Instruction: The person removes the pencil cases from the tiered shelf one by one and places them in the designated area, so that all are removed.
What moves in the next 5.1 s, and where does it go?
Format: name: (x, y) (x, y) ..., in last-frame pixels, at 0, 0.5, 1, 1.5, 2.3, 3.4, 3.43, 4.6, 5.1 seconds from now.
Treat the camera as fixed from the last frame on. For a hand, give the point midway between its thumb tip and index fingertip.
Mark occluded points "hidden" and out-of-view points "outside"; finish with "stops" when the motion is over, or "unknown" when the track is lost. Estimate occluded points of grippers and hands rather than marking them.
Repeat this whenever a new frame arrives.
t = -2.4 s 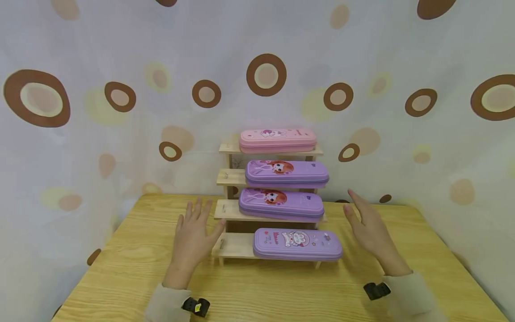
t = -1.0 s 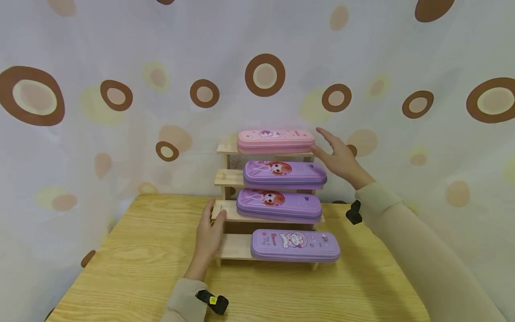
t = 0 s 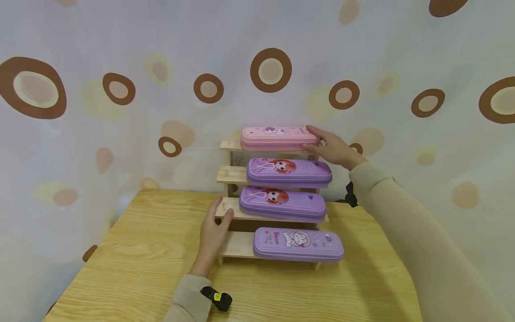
pink pencil case: (279, 137) (280, 137) (292, 138) (316, 143) (350, 156) (374, 182) (374, 183) (359, 207) (359, 208)
right hand: (309, 136) (309, 138) (323, 141) (346, 147) (382, 163) (405, 188) (404, 189) (384, 208) (384, 210)

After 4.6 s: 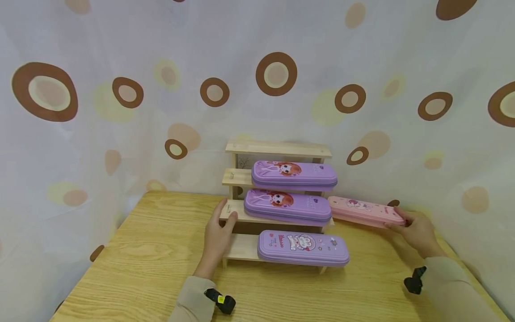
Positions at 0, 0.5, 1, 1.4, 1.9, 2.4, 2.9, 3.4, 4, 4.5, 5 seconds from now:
pink pencil case: (366, 213) (366, 214) (364, 215) (351, 214) stops
right hand: (390, 211) (390, 213) (391, 217) (395, 206) (387, 202) (370, 191) (348, 180) (334, 177) (324, 174) (321, 174) (328, 177)

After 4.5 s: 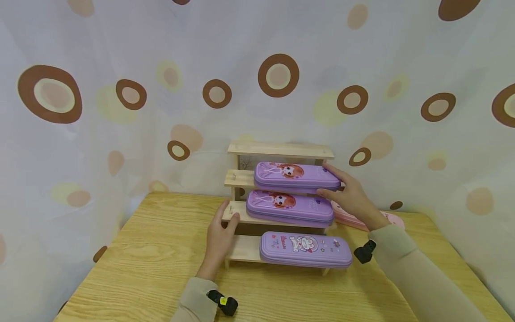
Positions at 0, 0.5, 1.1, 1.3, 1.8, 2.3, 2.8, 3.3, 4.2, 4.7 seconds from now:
purple pencil case with girl picture: (298, 176) (303, 178) (315, 181) (321, 182) (334, 185) (349, 191) (366, 198) (381, 204) (391, 222) (387, 231)
right hand: (324, 176) (330, 178) (343, 183) (348, 185) (362, 189) (377, 197) (394, 203) (410, 210) (418, 227) (414, 235)

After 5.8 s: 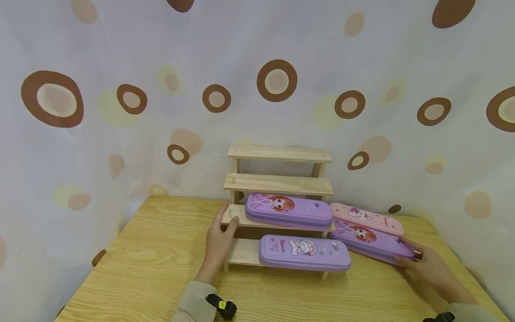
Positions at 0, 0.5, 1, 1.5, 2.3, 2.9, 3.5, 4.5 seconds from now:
right hand: (397, 242) (400, 239) (399, 233) (391, 227) (364, 217) (342, 210) (327, 211) (321, 210)

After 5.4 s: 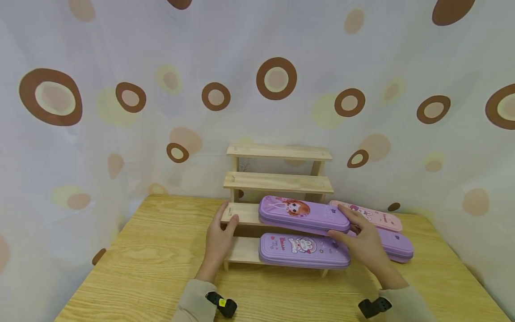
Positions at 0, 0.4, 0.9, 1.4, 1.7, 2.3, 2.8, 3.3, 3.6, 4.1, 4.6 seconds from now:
purple pencil case with girl picture: (304, 215) (313, 217) (328, 219) (346, 222) (357, 223) (380, 229) (394, 241) (401, 255) (397, 261) (386, 265) (382, 266)
right hand: (336, 215) (345, 218) (361, 223) (379, 224) (390, 227) (415, 234) (428, 244) (434, 255) (430, 260) (413, 264) (407, 266)

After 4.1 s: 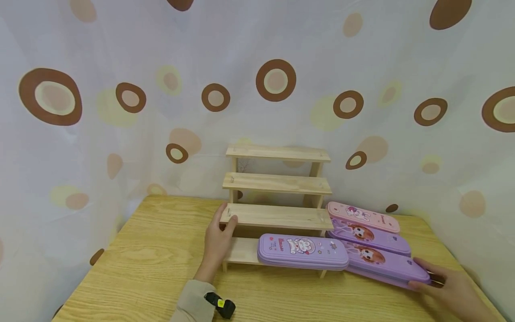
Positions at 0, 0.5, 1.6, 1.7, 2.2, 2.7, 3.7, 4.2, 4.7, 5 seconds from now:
right hand: (411, 265) (404, 267) (388, 250) (383, 249) (363, 250) (347, 247) (324, 248) (316, 248) (317, 248) (322, 251)

